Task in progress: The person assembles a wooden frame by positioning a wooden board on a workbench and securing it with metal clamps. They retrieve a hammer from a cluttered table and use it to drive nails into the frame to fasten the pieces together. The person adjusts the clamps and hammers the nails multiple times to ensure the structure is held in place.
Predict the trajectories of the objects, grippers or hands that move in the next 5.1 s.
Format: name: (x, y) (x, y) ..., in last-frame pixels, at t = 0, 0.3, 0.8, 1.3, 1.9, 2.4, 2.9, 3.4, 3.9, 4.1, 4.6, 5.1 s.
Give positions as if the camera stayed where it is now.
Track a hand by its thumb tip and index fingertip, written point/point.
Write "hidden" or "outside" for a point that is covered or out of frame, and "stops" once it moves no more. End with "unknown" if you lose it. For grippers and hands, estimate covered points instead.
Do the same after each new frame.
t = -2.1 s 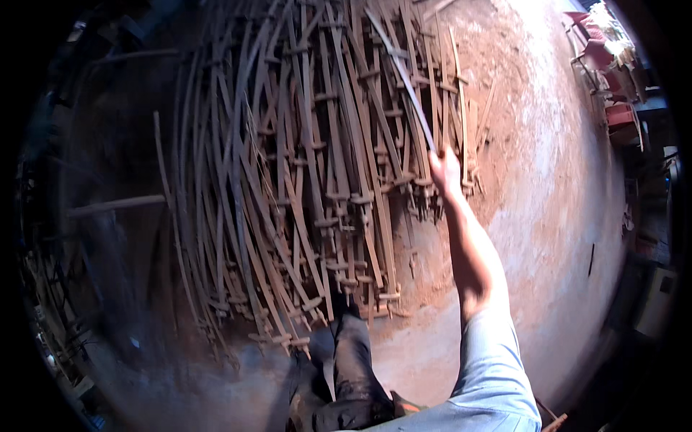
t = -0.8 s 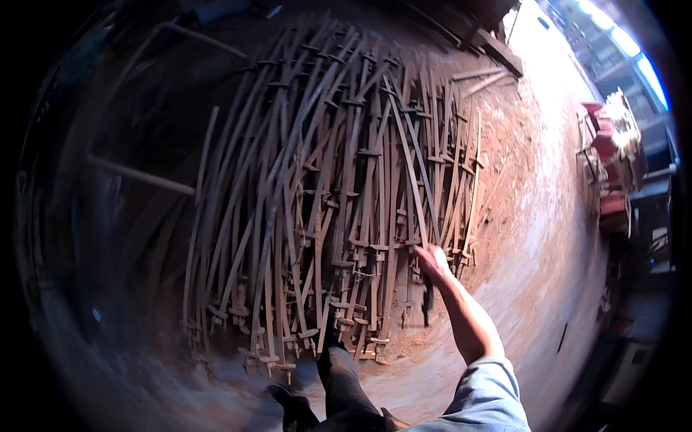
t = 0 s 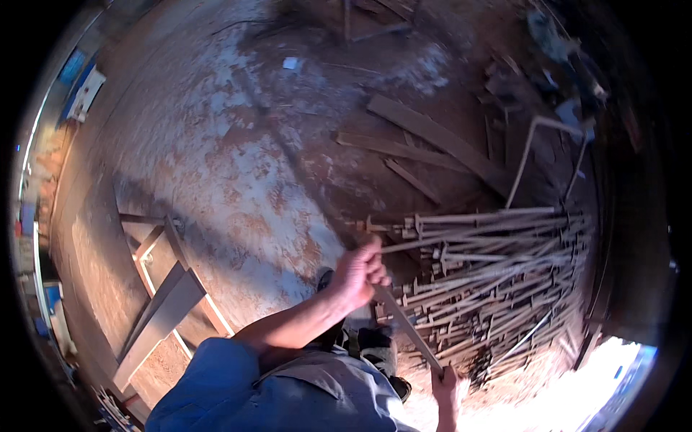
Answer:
long rusty steel bar clamp: (389, 305) (217, 214) (133, 134) (125, 60) (150, 8) outside outside outside outside outside outside outside
left hand: (380, 239)/(377, 257) (193, 181)/(209, 183) (56, 140)/(69, 129) (72, 80)/(79, 76) (108, 13)/(113, 10) outside outside outside outside outside outside outside
right hand: (435, 371)/(443, 377) (415, 263)/(415, 251) (342, 118)/(344, 117) (262, 27)/(257, 35) (231, 3)/(229, 6) outside outside outside outside outside outside outside

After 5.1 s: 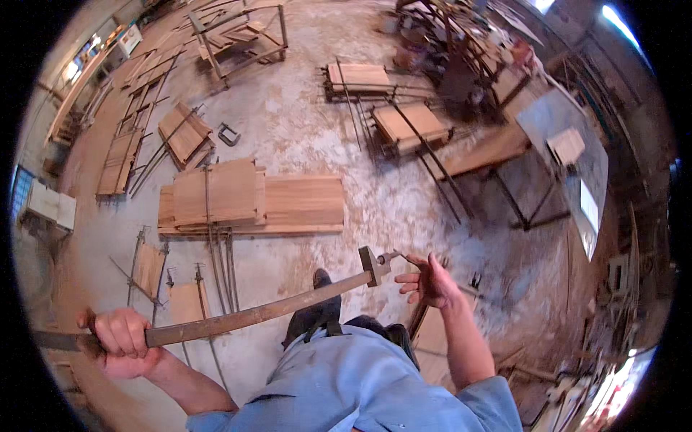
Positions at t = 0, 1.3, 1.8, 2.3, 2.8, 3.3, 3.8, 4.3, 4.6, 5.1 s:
long rusty steel bar clamp: (200, 329) (248, 8) (227, 4) outside outside outside outside outside outside outside
metal ring wrench: hidden hidden outside outside outside (273, 3) outside outside stops
left hand: (83, 339)/(84, 314) (191, 9)/(201, 7) (188, 2)/outside outside outside outside outside outside outside outside
right hand: (433, 253)/(409, 260) (328, 28)/(325, 21) (294, 14)/(292, 12) (269, 3)/(266, 1) outside (277, 2)/(274, 2) outside outside outside outside

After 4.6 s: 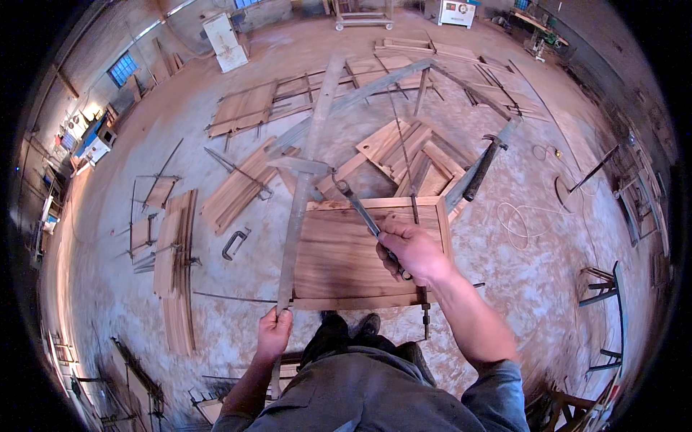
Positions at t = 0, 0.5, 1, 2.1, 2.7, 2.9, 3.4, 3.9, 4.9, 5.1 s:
long rusty steel bar clamp: (292, 238) (302, 235) (304, 231) (318, 229) (257, 250) (189, 242) (205, 247) (340, 174) (351, 212) (340, 213)
metal ring wrench: (372, 227) (354, 223) (378, 207) (351, 210) (358, 260) (364, 262) (364, 269) (364, 276) stops
left hand: (287, 310)/(287, 322) (288, 309)/(297, 330) (293, 316)/(298, 334) (306, 301)/(311, 316) (251, 293)/(260, 318) (186, 250)/(207, 270) (127, 143)/(146, 152) (256, 144)/(253, 142) (284, 218)/(285, 207) (279, 219)/(279, 209)
right hand: (380, 234)/(378, 245) (358, 235)/(352, 239) (386, 215)/(392, 221) (355, 224)/(356, 228) (363, 269)/(365, 263) (370, 269)/(375, 268) (285, 252)/(297, 229) (340, 186)/(350, 187) (343, 216)/(352, 215) (346, 218)/(352, 215)

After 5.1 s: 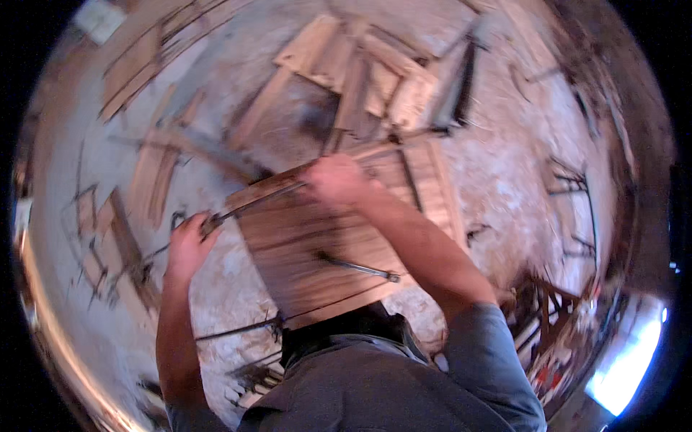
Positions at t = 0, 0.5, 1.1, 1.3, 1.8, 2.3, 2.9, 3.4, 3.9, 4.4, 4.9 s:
long rusty steel bar clamp: (297, 187) (276, 191) (306, 176) (305, 176) (278, 189) (279, 188) (277, 189) (277, 188) (262, 191) (247, 196) (240, 202)
metal ring wrench: (359, 268) (359, 268) (359, 268) (359, 268) (359, 268) (359, 268) (359, 268) (359, 268) (354, 264) (234, 196) (186, 187)
left hand: (218, 230)/(211, 215) (225, 223)/(215, 209) (224, 216)/(217, 199) (225, 215)/(219, 193) (225, 216)/(223, 194) (235, 227)/(236, 211) (209, 227)/(212, 196) (209, 228)/(204, 194) (215, 222)/(206, 202) stops
right hand: (309, 191)/(315, 182) (311, 185)/(311, 175) (307, 180)/(306, 178) (307, 180)/(309, 175) (306, 184)/(307, 175) (306, 185)/(305, 175) (306, 184)/(303, 173) (311, 183)/(309, 172) (363, 272)/(355, 251) (254, 190)/(241, 187) (201, 183)/(196, 186)

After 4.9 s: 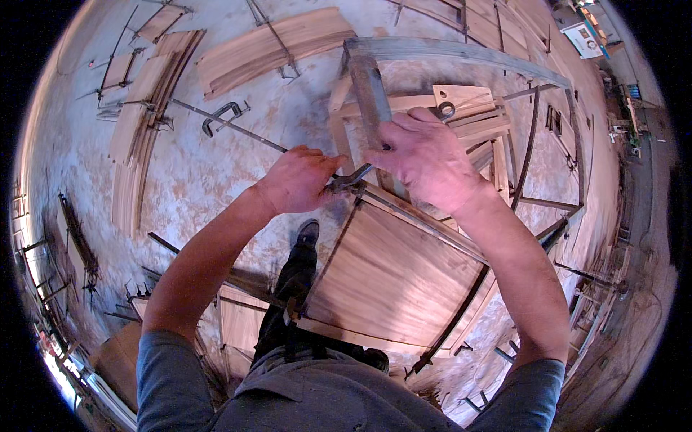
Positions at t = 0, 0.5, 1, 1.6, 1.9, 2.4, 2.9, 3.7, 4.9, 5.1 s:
long rusty steel bar clamp: (373, 198) (375, 200) (374, 201) (374, 203) (374, 201) (382, 202) (383, 204) (414, 220) (462, 247) (463, 248)
metal ring wrench: (384, 156) (397, 163) (409, 179) (399, 195) (395, 201) (394, 212) (384, 215) (401, 273) (407, 301) (407, 301)
left hand: (336, 192)/(343, 157) (331, 189)/(326, 175) (328, 189)/(315, 176) (329, 189)/(317, 175) (331, 188)/(319, 175) (332, 185)/(320, 170) (332, 186)/(320, 171) (322, 172)/(328, 152) (462, 247)/(464, 235) (461, 249)/(465, 238)
right hand: (394, 166)/(382, 160) (404, 169)/(402, 161) (401, 190)/(416, 181) (393, 203)/(405, 201) (386, 209)/(402, 213) (382, 216)/(393, 218) (373, 223)/(380, 226) (397, 286)/(403, 279) (511, 286)/(518, 275) (511, 285)/(514, 278)

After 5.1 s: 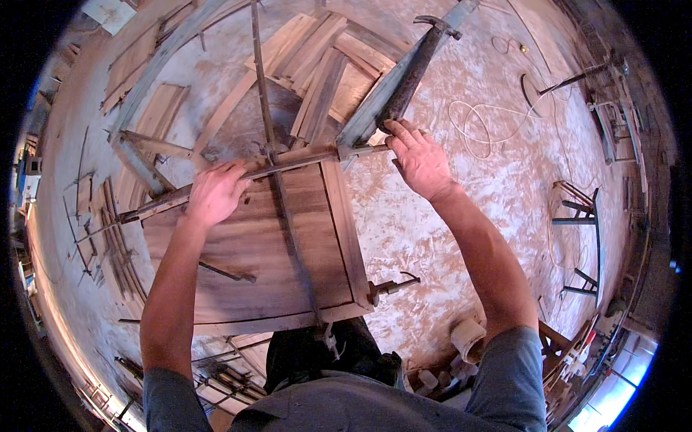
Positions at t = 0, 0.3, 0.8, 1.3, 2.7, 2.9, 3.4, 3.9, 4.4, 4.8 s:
long rusty steel bar clamp: (222, 184) (227, 185) (231, 187) (236, 187) (233, 186) (237, 187) (236, 185) (215, 193) (240, 180) (238, 183)
left hand: (245, 181)/(242, 167) (249, 187)/(245, 176) (251, 190)/(249, 179) (254, 192)/(250, 179) (264, 187)/(252, 180) (264, 188)/(253, 182) (271, 188)/(259, 183) (272, 190)/(259, 185) (259, 186)/(248, 180) (259, 189)/(245, 182)
right hand: (399, 153)/(393, 142) (401, 164)/(400, 160) (399, 172)/(400, 166) (394, 181)/(400, 166) (408, 168)/(404, 175) (411, 166)/(408, 177) (411, 170)/(415, 190) (419, 213)/(421, 199) (404, 206)/(411, 196) (393, 191)/(399, 187)

